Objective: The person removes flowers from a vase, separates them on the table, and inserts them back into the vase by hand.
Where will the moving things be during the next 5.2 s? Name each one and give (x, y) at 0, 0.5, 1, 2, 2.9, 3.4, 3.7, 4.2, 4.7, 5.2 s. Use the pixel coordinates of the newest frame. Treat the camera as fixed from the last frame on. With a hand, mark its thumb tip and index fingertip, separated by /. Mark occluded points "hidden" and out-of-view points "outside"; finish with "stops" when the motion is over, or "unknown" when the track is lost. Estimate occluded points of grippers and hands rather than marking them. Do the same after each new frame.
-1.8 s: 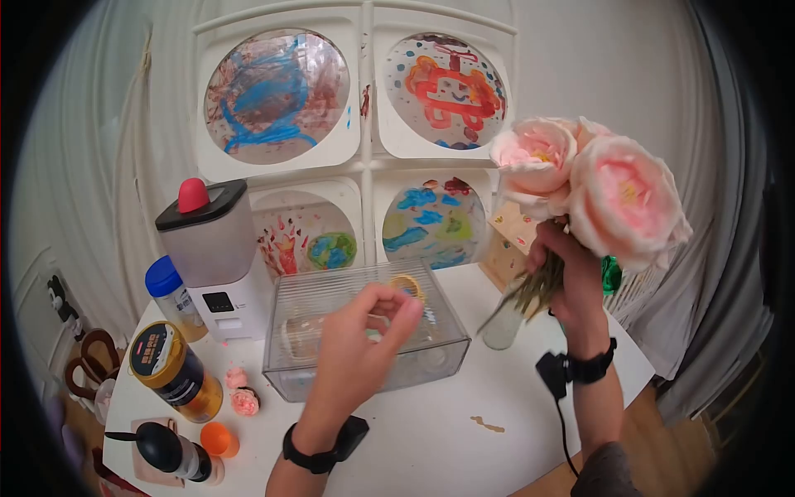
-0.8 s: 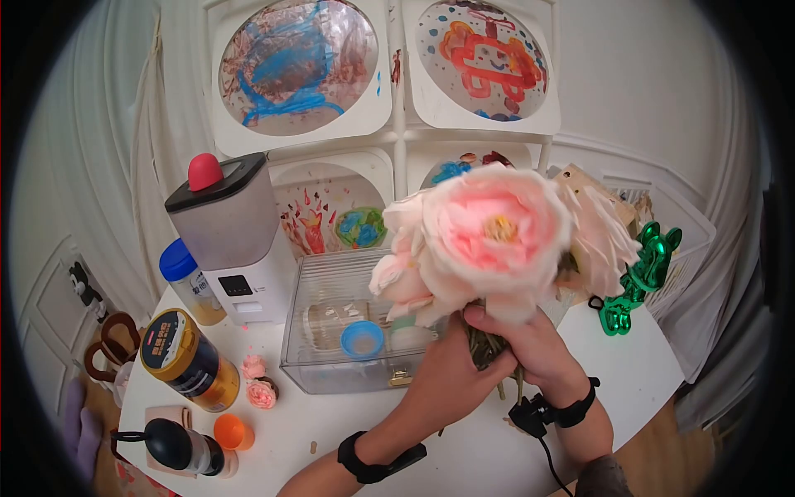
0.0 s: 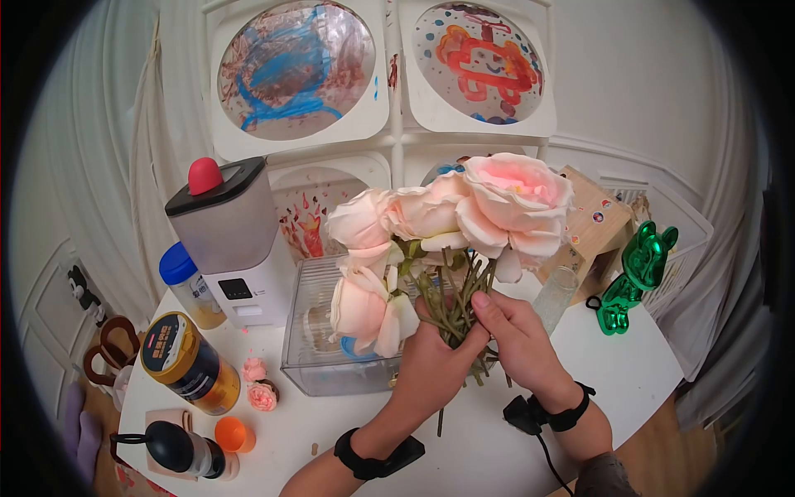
bunch of pink roses: (429, 255) (404, 253) (384, 239) (354, 419) (370, 445) (368, 454) (358, 446) stops
textured glass vase: (553, 301) (553, 301) (553, 301) (553, 301) (553, 301) (553, 301) (547, 329) (527, 418) (492, 445) (483, 442)
large pink rose: (515, 205) (596, 211) (626, 204) (507, 357) (561, 339) (625, 252) (573, 257) (619, 332) (563, 404) (557, 371)
left hand: (485, 320)/(464, 292) (454, 297)/(440, 289) (436, 282)/(431, 275) (409, 476)/(392, 448) (382, 469)/(359, 475) outside (387, 488)/(348, 495) (444, 472)/(430, 459) (467, 467)/(457, 440) (447, 419)/(428, 416)
right hand: (479, 295)/(469, 326) (512, 280)/(496, 304) (534, 270)/(513, 296) (432, 463)/(441, 451) (508, 404)/(494, 411) (576, 278)/(583, 259) (550, 299)/(560, 269) (538, 407)/(553, 352) (518, 455)/(526, 399) (547, 404)/(542, 363)

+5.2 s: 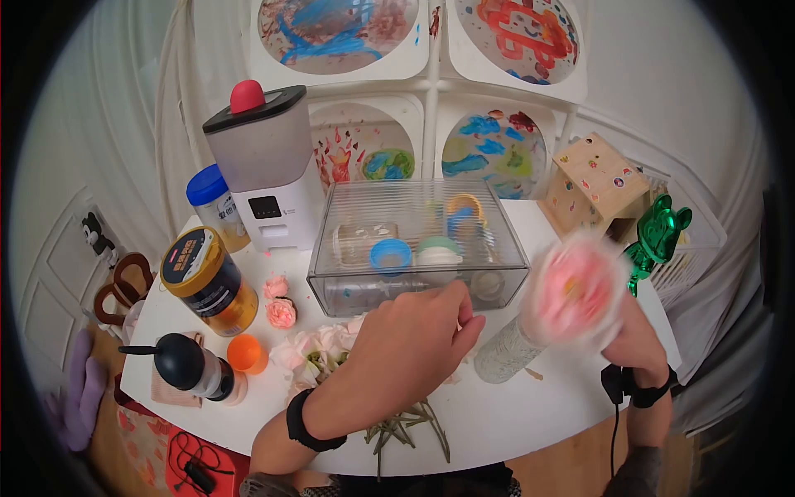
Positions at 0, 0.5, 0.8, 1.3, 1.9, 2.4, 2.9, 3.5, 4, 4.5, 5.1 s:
large pink rose: (576, 292) (484, 202) (404, 173) (383, 137) (376, 151) (360, 148) (329, 129) (307, 134) (463, 163) (536, 171) (498, 173)
pink rose with side bud: hidden hidden hidden hidden hidden hidden hidden (399, 167) (516, 101) (614, 171) (633, 193)
left hand: (475, 323)/(456, 319) (488, 318)/(479, 300) (407, 247)/(420, 256) (389, 222)/(394, 250) (394, 232)/(400, 259) (389, 232)/(393, 253) (364, 208)/(375, 238) (346, 200)/(367, 229) (499, 262)/(497, 251) (546, 244)/(538, 241) (544, 246)/(532, 245)
right hand: (566, 324)/(563, 282) (451, 312)/(440, 336) (425, 354)/(432, 332) (440, 370)/(431, 355) (431, 352)/(427, 338) (406, 411)/(406, 401) (406, 344)/(420, 330) (518, 238)/(523, 242) (526, 249)/(539, 225) (567, 265)/(577, 254) (574, 266)/(583, 263)

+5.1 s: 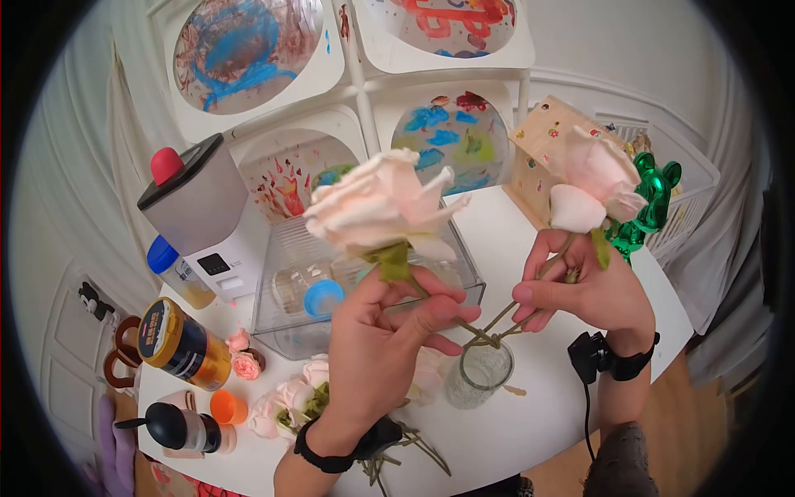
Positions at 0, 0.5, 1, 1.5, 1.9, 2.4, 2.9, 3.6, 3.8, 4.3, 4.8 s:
large pink rose: (376, 209) (421, 220) (426, 245) (427, 255) (432, 261) (428, 274) (432, 278) (433, 286) (435, 286) (435, 282) (430, 288)
pink rose with side bud: (594, 178) (546, 184) (488, 207) (493, 245) (502, 243) (490, 245) (499, 247) (505, 258) (511, 260) (504, 261) (500, 265)
left hand: (453, 294)/(445, 289) (460, 301)/(456, 289) (472, 314)/(449, 312) (487, 335)/(452, 319) (492, 342)/(459, 335) (495, 344)/(458, 346) (494, 348)/(467, 341) (489, 345)/(471, 325) (485, 342)/(470, 321) (476, 356)/(455, 345) (366, 329)/(357, 323)
right hand: (517, 297)/(531, 288) (499, 300)/(514, 296) (470, 308)/(486, 317) (474, 316)/(492, 337) (478, 298)/(487, 319) (470, 316)/(486, 337) (471, 330)/(478, 340) (466, 331)/(457, 296) (467, 340)/(464, 314) (457, 339)/(461, 315) (457, 341)/(460, 317)

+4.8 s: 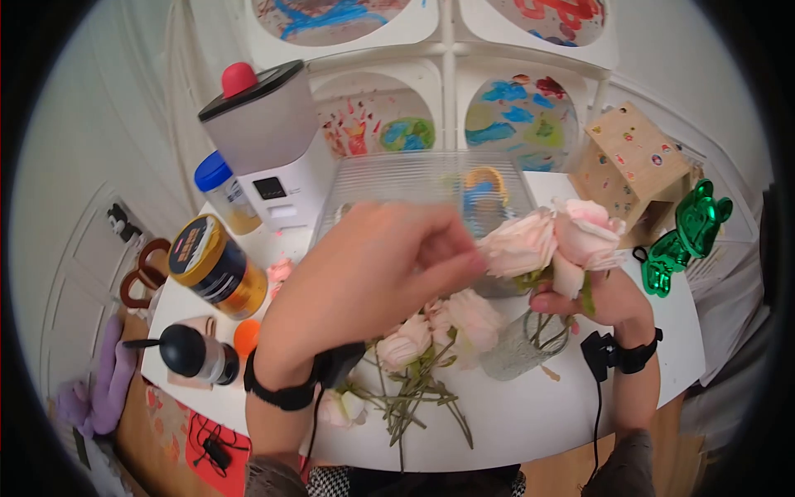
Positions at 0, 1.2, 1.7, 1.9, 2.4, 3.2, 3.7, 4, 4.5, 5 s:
large pink rose: (518, 245) (518, 244) (518, 244) (516, 246) (517, 246) (528, 228) (549, 224) stops
pink rose with side bud: (588, 236) (587, 236) (586, 237) (583, 236) (585, 237) (596, 226) (603, 227) (596, 226) stops
pale pink rose: hidden (385, 288) (409, 211) (329, 178) (246, 200) (409, 237) (453, 227) (470, 237) (483, 250) (500, 264)
pink rose with yellow center: (342, 408) (349, 427) (420, 427) (406, 420) stops
left hand: (474, 265)/(459, 258) (373, 341)/(359, 350) (399, 290)/(395, 305) (395, 275)/(379, 278) (349, 253)/(329, 250) (529, 303)/(507, 296) (531, 307)/(513, 303) (531, 323)/(515, 302) (533, 316)/(523, 295) (532, 303)/(487, 228)
right hand: (535, 303)/(540, 280) (538, 301)/(541, 285) (541, 300)/(544, 289) (537, 308)/(537, 286) (539, 305)/(546, 294) (550, 293)/(548, 270) (553, 291)/(558, 278) (548, 298)/(550, 272) (544, 306)/(530, 261) (535, 313)/(530, 293)

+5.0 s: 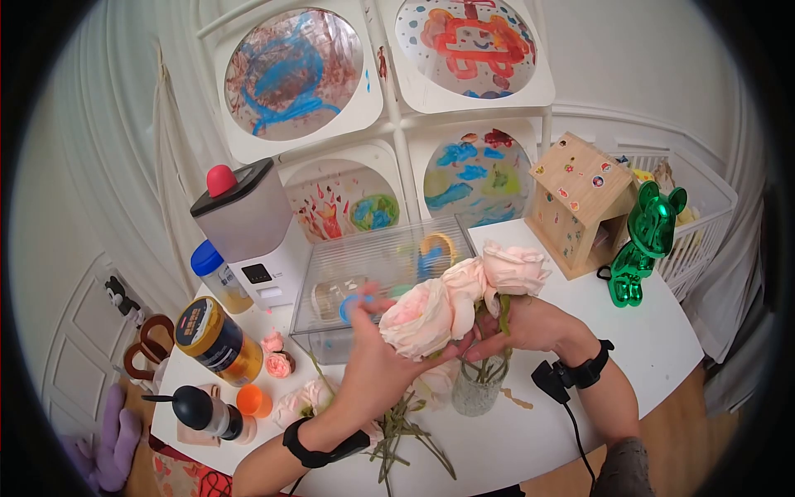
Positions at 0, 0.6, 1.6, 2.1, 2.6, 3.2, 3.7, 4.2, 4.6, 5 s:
pink rose with side bud: (514, 268) (509, 265) (515, 273) (524, 276) (517, 274) (523, 291) (511, 287) stops
pale pink rose: (422, 318) (433, 325) (443, 312) hidden hidden hidden (431, 370) (430, 337) stops
left hand: (454, 345)/(409, 293) (447, 350)/(425, 290) (454, 330)/(453, 261) (478, 327)/(507, 258) (477, 319)/(499, 237) (488, 314)/(518, 267) (430, 322)/(449, 257) (301, 402)/(301, 391) (319, 388)/(333, 381) (320, 388)/(331, 385)
right hand: (468, 353)/(464, 337) (463, 343)/(485, 332) (461, 340)/(445, 340) (465, 353)/(452, 344) (461, 355)/(449, 359) (463, 347)/(449, 340) (460, 345)/(444, 337) (456, 343)/(454, 355) stops

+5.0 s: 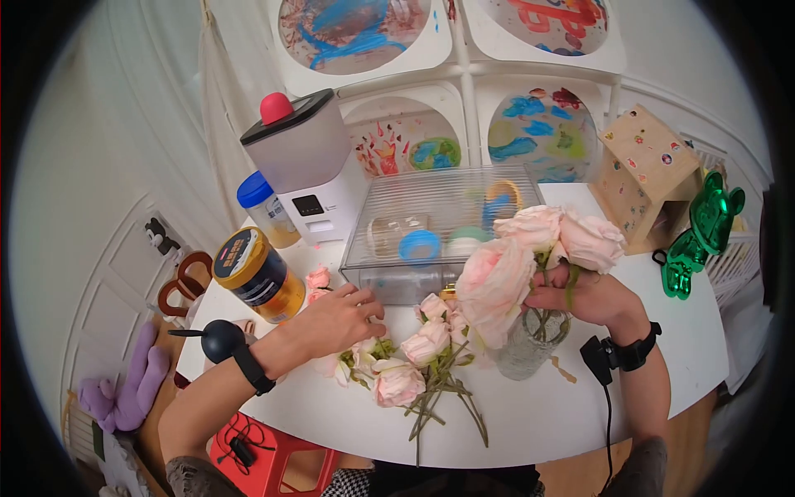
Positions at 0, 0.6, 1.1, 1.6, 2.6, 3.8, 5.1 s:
large pink rose: (530, 229) (537, 215) (546, 202) (551, 197) (552, 198) (553, 203) (571, 212)
pink rose with side bud: (591, 242) (595, 236) (602, 227) (604, 227) (598, 227) (603, 238) (618, 251)
pale pink rose: (494, 286) (497, 259) (513, 239) (509, 237) (520, 235) (521, 229) (539, 232)
pink rose with yellow center: (397, 383) (341, 288) (428, 254) (428, 297) (491, 279) (499, 278) (516, 268)
left hand: (366, 330)/(378, 328) (349, 308)/(353, 300) (503, 311)/(493, 299) (516, 304)/(508, 298) (507, 328)/(487, 221) (507, 311)/(482, 214) (413, 407)/(402, 396)
right hand: (529, 300)/(517, 305) (528, 289)/(517, 295) (538, 269)/(532, 283) (536, 276)/(530, 282) (535, 279)/(519, 273) (530, 319)/(528, 298) (532, 317)/(534, 308)

